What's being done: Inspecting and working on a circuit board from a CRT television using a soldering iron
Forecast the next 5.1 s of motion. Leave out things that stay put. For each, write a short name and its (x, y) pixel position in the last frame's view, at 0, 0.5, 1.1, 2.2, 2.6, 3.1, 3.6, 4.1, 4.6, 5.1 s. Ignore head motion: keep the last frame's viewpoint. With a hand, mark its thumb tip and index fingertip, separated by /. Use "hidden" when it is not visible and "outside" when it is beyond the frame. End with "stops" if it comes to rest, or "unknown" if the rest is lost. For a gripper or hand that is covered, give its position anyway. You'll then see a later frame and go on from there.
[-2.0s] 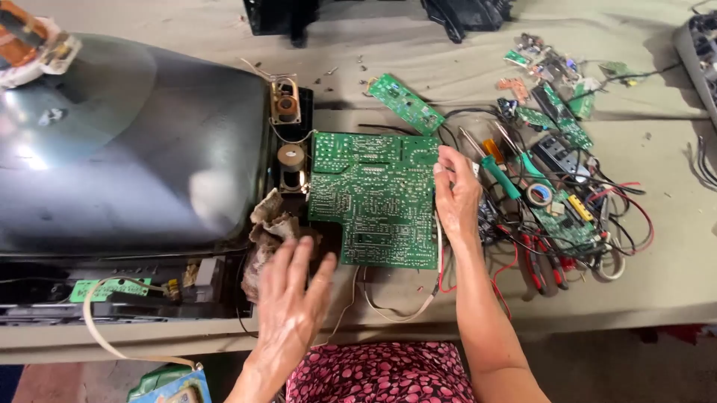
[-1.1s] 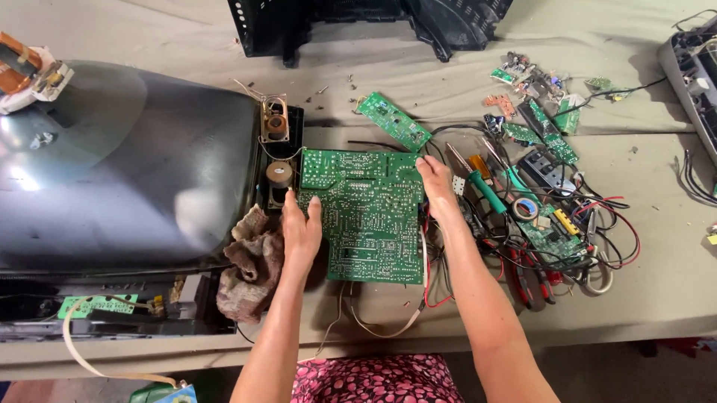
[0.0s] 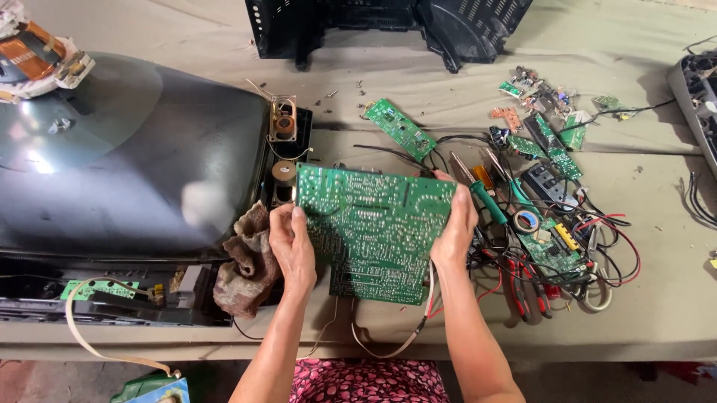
large CRT television circuit board: (373, 229) (380, 242) (404, 229) (414, 192) (423, 188) (427, 195) (394, 204) (375, 185) (342, 174) (369, 182)
left hand: (297, 211)/(299, 212) (286, 237)/(291, 227) (303, 205)/(314, 196) (355, 129)/(368, 138) (367, 129)/(379, 138) (441, 277)/(403, 214) (402, 259)/(365, 216) (336, 218)/(333, 188) (281, 197)/(284, 187) (304, 154)/(320, 152)
right hand: (463, 185)/(438, 175) (507, 211)/(461, 183) (535, 217)/(474, 178) (478, 257)/(460, 209) (477, 237)/(465, 204) (475, 270)/(455, 219) (523, 323)/(524, 284) (436, 118)/(418, 108) (398, 119)/(386, 110) (440, 145)/(443, 134)

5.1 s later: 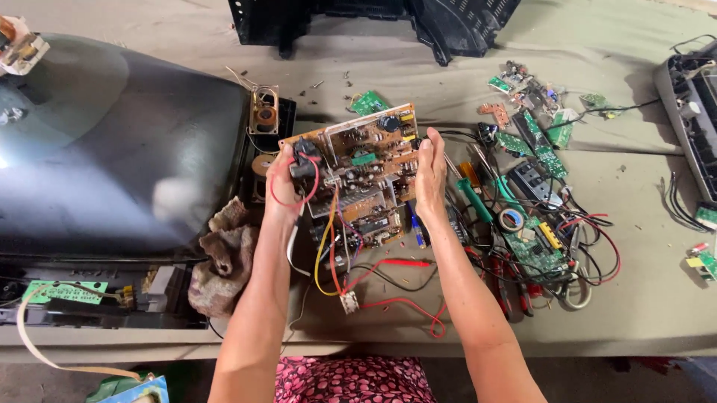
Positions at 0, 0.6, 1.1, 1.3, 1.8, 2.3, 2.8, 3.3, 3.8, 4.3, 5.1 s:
large CRT television circuit board: (353, 179) (349, 209) (359, 216) (362, 216) (356, 217) (357, 214) (358, 220) (357, 218) (359, 217) stops
left hand: (286, 147)/(303, 146) (294, 153)/(304, 159) (304, 155)/(314, 167) (307, 162)/(311, 171) (304, 170)/(306, 183) (296, 168)/(298, 169) (271, 164)/(294, 166) (306, 162)/(309, 167) (321, 170)/(313, 163) (295, 182)/(295, 186) (316, 217)/(294, 195)
right hand: (428, 141)/(431, 129) (418, 156)/(420, 155) (419, 162)/(422, 162) (421, 167)/(426, 166) (410, 171)/(420, 164) (421, 244)/(432, 238) (418, 244)/(428, 234) (420, 280)/(430, 270) (527, 273)/(530, 275) (494, 234)/(504, 227) (506, 195)/(515, 185)

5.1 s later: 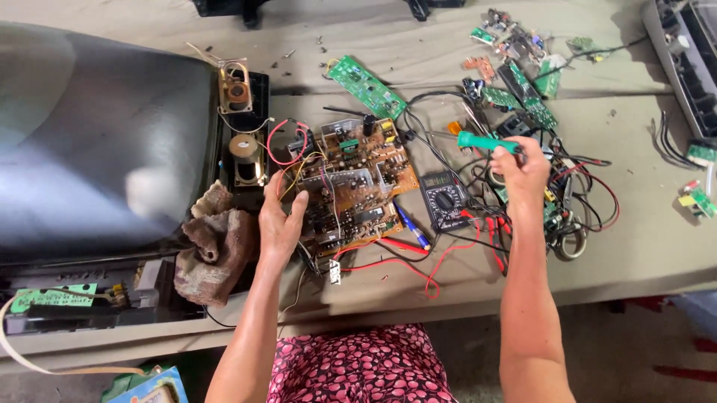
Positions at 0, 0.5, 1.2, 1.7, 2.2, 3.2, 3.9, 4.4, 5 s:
green-handled soldering iron: (467, 140) (437, 143) (389, 135) (386, 138) (392, 139) (379, 146) (379, 144) (383, 139) (354, 135)
left hand: (303, 194)/(278, 173) (307, 186)/(296, 172) (302, 189)/(299, 176) (305, 193)/(298, 174) stops
right hand: (498, 150)/(506, 139) (485, 139)/(487, 130) (419, 137)/(421, 129) (414, 140)/(415, 131) (420, 142)/(422, 134) (394, 164)/(396, 151) (401, 157)/(403, 147) (411, 146)/(412, 136) (372, 139)/(372, 128)

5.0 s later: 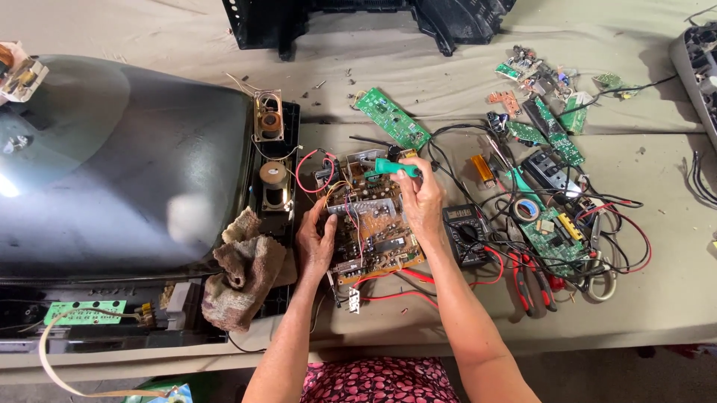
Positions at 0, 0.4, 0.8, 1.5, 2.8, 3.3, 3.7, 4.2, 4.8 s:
green-handled soldering iron: (382, 166) (380, 167) (377, 168) (381, 160) (401, 184) (388, 191) (385, 194) (384, 196) (403, 193)
right hand: (401, 172)/(402, 162) (399, 172)/(400, 162) (399, 172)/(398, 164) (401, 157)/(406, 147) (432, 182)/(427, 178) (412, 196)/(409, 187) (406, 202)/(405, 194) (405, 202)/(403, 196) (437, 197)/(432, 188)

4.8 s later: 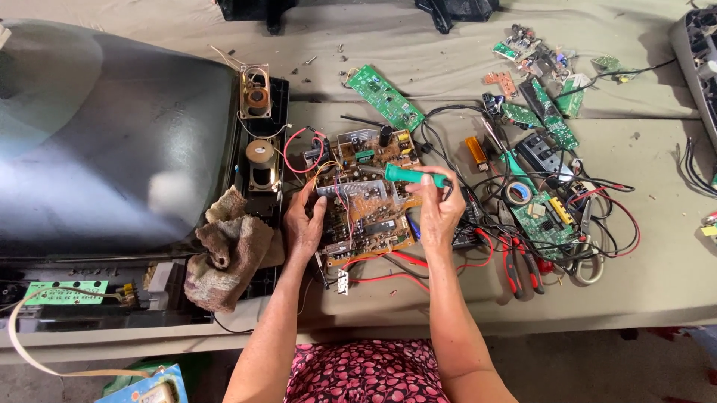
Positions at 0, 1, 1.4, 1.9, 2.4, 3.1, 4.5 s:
green-handled soldering iron: (393, 174) (382, 173) (374, 157) (371, 153) (369, 150) stops
right hand: (428, 177)/(423, 169) (403, 187)/(401, 178) (392, 161)/(392, 152) (389, 157)/(387, 149) (386, 155)/(385, 147) (384, 155)/(383, 146) (381, 148)/(382, 140)

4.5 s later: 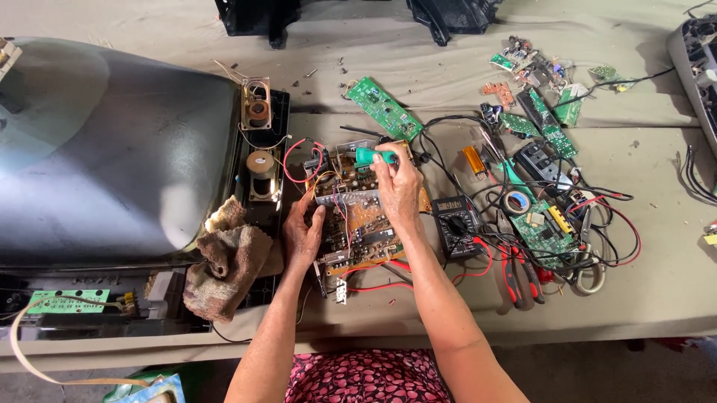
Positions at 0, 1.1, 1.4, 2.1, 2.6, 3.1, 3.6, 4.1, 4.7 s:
green-handled soldering iron: (363, 156) (363, 163) (362, 162) (398, 171) (416, 176) (414, 175) (409, 175) (406, 171) (397, 169)
right hand: (377, 158)/(378, 150) (377, 160)/(378, 154) (376, 160)/(380, 150) (427, 176)/(425, 169) (445, 178)/(443, 174) (441, 181)/(438, 174) (436, 182)/(433, 177) (429, 184)/(428, 176) (420, 183)/(417, 174)

